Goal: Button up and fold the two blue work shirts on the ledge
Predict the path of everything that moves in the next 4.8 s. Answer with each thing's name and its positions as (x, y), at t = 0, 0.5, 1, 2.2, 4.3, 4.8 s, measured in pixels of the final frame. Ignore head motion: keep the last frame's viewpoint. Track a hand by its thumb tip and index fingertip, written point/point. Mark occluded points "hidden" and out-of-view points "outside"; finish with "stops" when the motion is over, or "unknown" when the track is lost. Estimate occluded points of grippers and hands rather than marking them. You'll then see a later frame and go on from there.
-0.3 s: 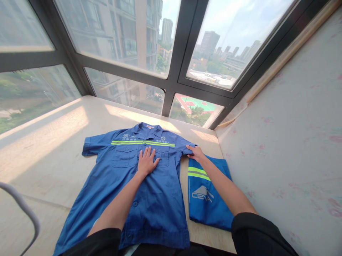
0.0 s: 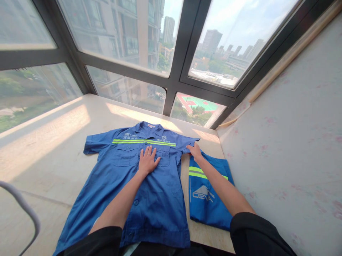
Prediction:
right hand: (186, 146)/(188, 145) (164, 158)/(164, 148) (166, 145)/(168, 138) (164, 146)/(164, 140) (166, 162)/(169, 153) (166, 163)/(168, 153)

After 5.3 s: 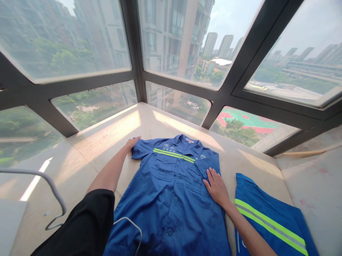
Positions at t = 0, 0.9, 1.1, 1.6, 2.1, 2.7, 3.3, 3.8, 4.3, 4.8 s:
dark blue work shirt with reflective stripes: (175, 193) (173, 199) (173, 198) (176, 193) (175, 196) (175, 201) (175, 200) (176, 197) (180, 189) (183, 185)
right hand: (204, 181)/(206, 170) (169, 158)/(166, 159) (165, 153)/(162, 151) (160, 160)/(163, 150) (164, 155)/(166, 147) (170, 152)/(172, 148) (171, 155)/(171, 148) (196, 160)/(202, 153) (204, 156)/(207, 150) (191, 212)/(189, 193)

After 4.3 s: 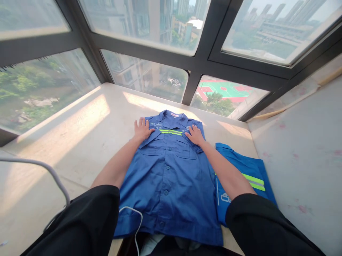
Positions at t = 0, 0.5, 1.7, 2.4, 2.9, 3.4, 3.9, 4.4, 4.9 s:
dark blue work shirt with reflective stripes: (167, 169) (167, 168) (169, 173) (171, 184) (170, 217) (162, 167) (164, 161) (163, 160) (163, 158)
left hand: (154, 128)/(147, 121) (175, 170)/(172, 157) (142, 229)/(145, 223) (108, 221)/(121, 209) (103, 185)/(107, 178) (145, 134)/(137, 133) (153, 128)/(150, 126) (167, 144)/(166, 133) (144, 143)/(143, 134)
right hand: (186, 134)/(189, 127) (177, 189)/(174, 173) (202, 227)/(190, 218) (230, 210)/(219, 200) (249, 202)/(233, 187) (198, 138)/(200, 139) (193, 134)/(194, 135) (182, 145)/(184, 136) (190, 147)/(190, 138)

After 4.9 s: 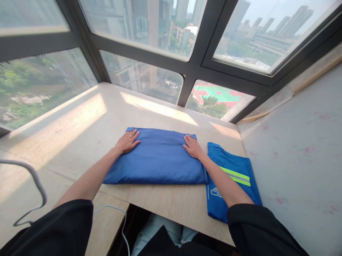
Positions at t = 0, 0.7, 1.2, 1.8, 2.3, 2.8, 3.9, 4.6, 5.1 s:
dark blue work shirt with reflective stripes: (158, 156) (164, 160) (161, 162) (158, 158) (165, 169) (151, 180) (158, 166) (163, 166) (166, 166)
left hand: (140, 141)/(139, 133) (127, 168)/(117, 171) (121, 168)/(117, 166) (121, 167)/(124, 163) (149, 178)/(149, 162) (114, 185)/(119, 174) (173, 199)/(177, 183) (152, 201)/(147, 177) (137, 196)/(143, 180)
right hand: (184, 145)/(184, 137) (156, 163)/(158, 153) (144, 151)/(145, 144) (114, 141)/(128, 138) (126, 144)/(134, 138) unknown

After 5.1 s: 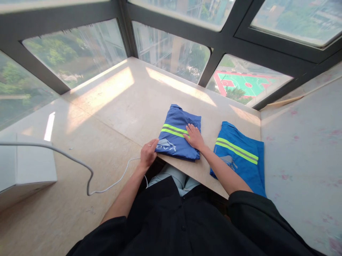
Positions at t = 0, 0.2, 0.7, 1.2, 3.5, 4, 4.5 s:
dark blue work shirt with reflective stripes: (180, 133) (180, 133) (178, 135) (178, 137) (181, 136) (175, 137) (196, 137)
left hand: (154, 149)/(159, 139) (154, 151)/(162, 140) (177, 122)/(175, 113) (180, 119)/(178, 111) (173, 138)/(171, 138) (166, 143)/(165, 140) (187, 142)/(183, 136)
right hand: (184, 135)/(186, 127) (184, 135)/(186, 127) (175, 134)/(180, 125) (182, 135)/(186, 128) (189, 135)/(192, 135) (183, 126)/(183, 127) (212, 126)/(211, 123)

